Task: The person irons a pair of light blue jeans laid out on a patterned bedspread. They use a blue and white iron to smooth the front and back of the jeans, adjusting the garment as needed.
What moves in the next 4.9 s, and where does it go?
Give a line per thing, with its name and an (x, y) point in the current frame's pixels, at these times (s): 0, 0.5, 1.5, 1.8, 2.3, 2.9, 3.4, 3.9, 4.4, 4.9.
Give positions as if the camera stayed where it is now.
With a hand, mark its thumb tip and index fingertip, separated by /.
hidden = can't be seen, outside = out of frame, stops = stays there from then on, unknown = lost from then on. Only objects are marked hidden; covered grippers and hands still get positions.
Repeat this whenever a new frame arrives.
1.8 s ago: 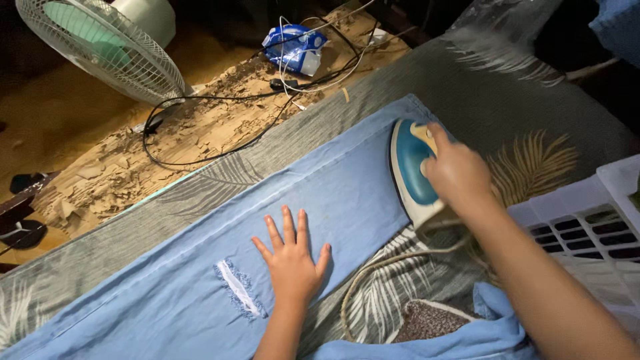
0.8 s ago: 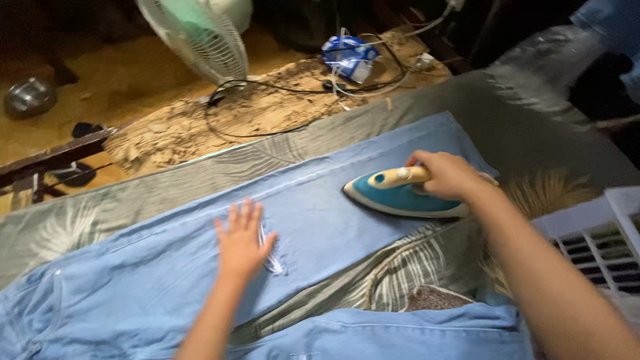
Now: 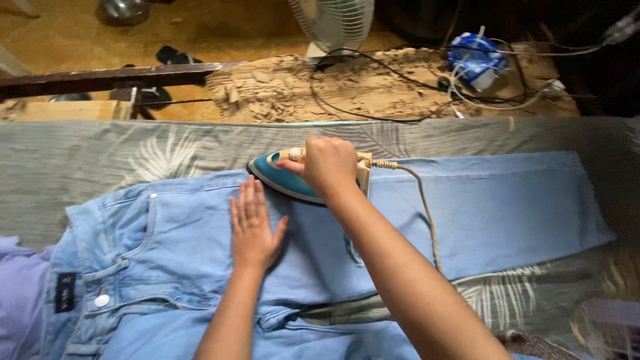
blue and white iron: (308, 176) (357, 178) (312, 182) (389, 188) (495, 216) (481, 224) (419, 256) (411, 265) (438, 267) (484, 269)
light blue ripped jeans: (305, 265) (305, 265) (305, 265) (305, 265) (305, 265) (305, 265) (305, 265) (305, 265) (303, 280) (300, 282)
left hand: (288, 217)/(253, 182) (286, 218)/(261, 184) (289, 221)/(251, 182) (288, 220)/(262, 185) (287, 219)/(265, 186) (287, 219)/(266, 186) (282, 221)/(268, 184) (274, 332)/(273, 295) (267, 319)/(270, 318) (265, 316)/(269, 313)
right hand: (276, 169)/(315, 160) (330, 171)/(366, 161) (286, 174)/(321, 162) (368, 172)/(400, 165) (480, 194)/(516, 189) (476, 206)/(505, 204) (409, 266)/(445, 252) (401, 258)/(436, 254) (426, 257)/(462, 248) (472, 248)/(510, 251)

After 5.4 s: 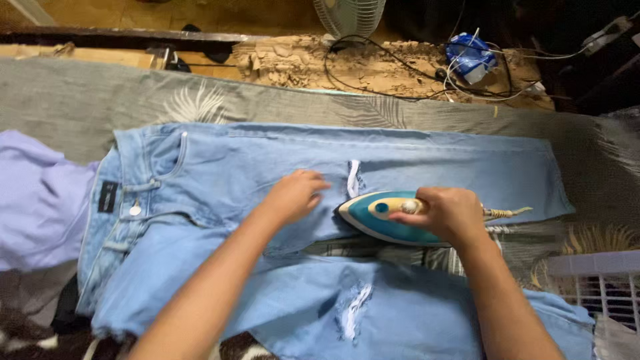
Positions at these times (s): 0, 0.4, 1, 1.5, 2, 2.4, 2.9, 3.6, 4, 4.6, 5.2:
blue and white iron: (405, 217) (410, 220) (393, 196) (388, 193) (384, 184) (379, 180) (377, 207) (282, 229) (284, 242) (238, 206) (264, 226)
left hand: (317, 200)/(327, 188) (347, 170)/(346, 162) (335, 164)/(348, 143) (331, 157)/(345, 145) (318, 138)/(335, 138) (307, 126)/(324, 125) (303, 187)/(309, 177) (232, 242)/(221, 184) (216, 257)/(207, 178) (216, 236)/(179, 171) (213, 240)/(167, 169)
right hand: (392, 220)/(426, 212) (394, 215)/(429, 217) (380, 181)/(411, 189) (376, 185)/(407, 184) (373, 181)/(405, 176) (367, 182)/(398, 171) (371, 212)/(400, 200) (259, 221)/(300, 220) (273, 244)/(305, 231) (218, 186)/(247, 181) (253, 212)/(281, 207)

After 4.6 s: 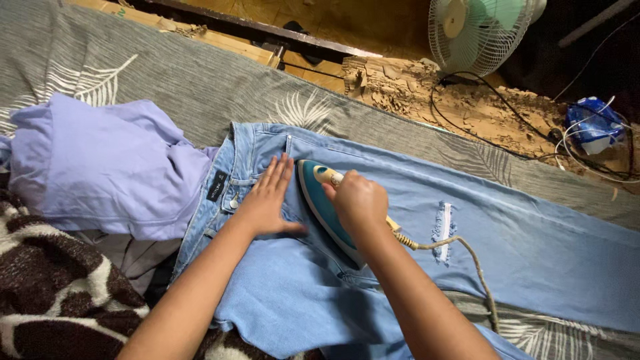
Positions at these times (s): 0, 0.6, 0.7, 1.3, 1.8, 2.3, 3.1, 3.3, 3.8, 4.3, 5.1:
blue and white iron: (335, 210) (358, 237) (349, 223) (369, 234) (357, 175) (366, 197) (391, 223) (390, 209) (398, 213) (398, 243) (421, 256)
left hand: (303, 230)/(287, 161) (300, 234)/(276, 156) (300, 233)/(276, 155) (317, 188)/(303, 146) (315, 185)/(305, 145) (316, 186)/(305, 144) (316, 195)/(332, 169) (316, 193)/(332, 171) (328, 228)/(334, 161) (323, 231)/(333, 159) (347, 211)/(343, 171)
right hand: (322, 186)/(349, 188) (351, 221)/(378, 223) (341, 204)/(367, 208) (373, 225)/(376, 200) (357, 144)/(359, 136) (367, 173)/(370, 162) (393, 200)/(400, 185) (391, 184)/(400, 172) (393, 188)/(396, 174) (389, 226)/(392, 208) (424, 233)/(433, 223)

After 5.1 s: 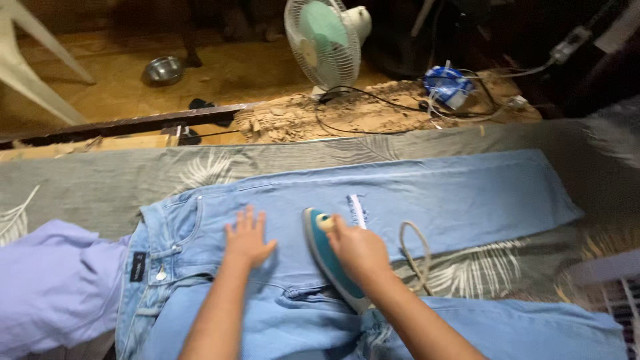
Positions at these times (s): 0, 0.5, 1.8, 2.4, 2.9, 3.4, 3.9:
blue and white iron: (336, 256) (321, 208) (288, 169) (369, 171) (368, 171) (308, 165) (418, 179)
left hand: (277, 243)/(260, 209) (292, 220)/(271, 193) (295, 215)/(256, 179) (298, 218)/(260, 179) (299, 216)/(261, 179) (297, 215)/(269, 180) (296, 214)/(282, 187)
right hand: (330, 236)/(336, 223) (313, 187)/(321, 178) (263, 169)/(301, 158) (357, 162)/(393, 161) (354, 166)/(391, 159) (284, 162)/(321, 152) (400, 158)/(437, 166)

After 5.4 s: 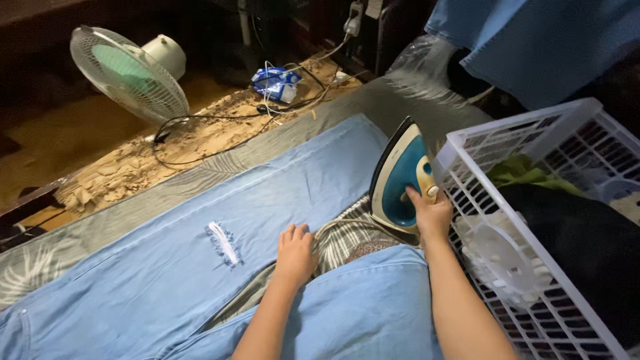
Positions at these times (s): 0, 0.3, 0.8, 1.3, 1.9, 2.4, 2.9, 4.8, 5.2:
blue and white iron: (404, 182) (416, 199) (412, 199) (406, 191) stops
light blue ripped jeans: (205, 295) (205, 295) (205, 295) (205, 295) (205, 295) (205, 295) (197, 300) (195, 228) (182, 238)
left hand: (313, 256)/(310, 236) (312, 252)/(311, 234) (308, 249)/(315, 236) (305, 249)/(307, 228) (282, 252)/(286, 234) outside outside outside (2, 316)/outside
right hand: (408, 189)/(417, 186) (417, 214)/(423, 208) (410, 212)/(414, 203) (406, 205)/(411, 195) (424, 230)/(439, 206) outside outside/(244, 352) unknown

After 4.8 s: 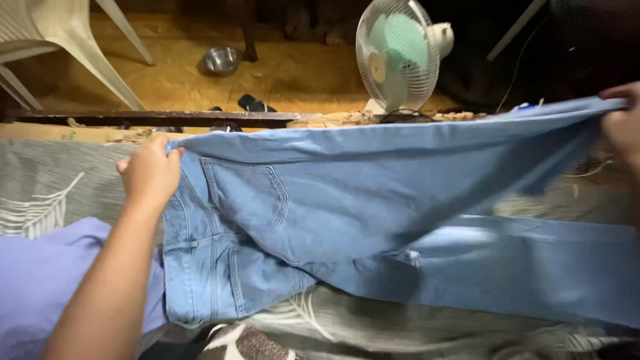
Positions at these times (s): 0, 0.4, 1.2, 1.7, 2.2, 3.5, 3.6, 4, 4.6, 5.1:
light blue ripped jeans: (350, 215) (336, 217) (328, 210) (333, 244) (339, 224) (332, 204) (340, 204) (352, 217) (330, 210) (325, 224)
left hand: (180, 151)/(169, 149) (202, 211)/(186, 182) (188, 281)/(177, 281) (151, 290)/(125, 273) (386, 323)/(399, 280) (550, 259)/(532, 253) (563, 228)/(544, 228) (554, 261)/(569, 248) (535, 221)/(527, 214) (585, 261)/(581, 257)

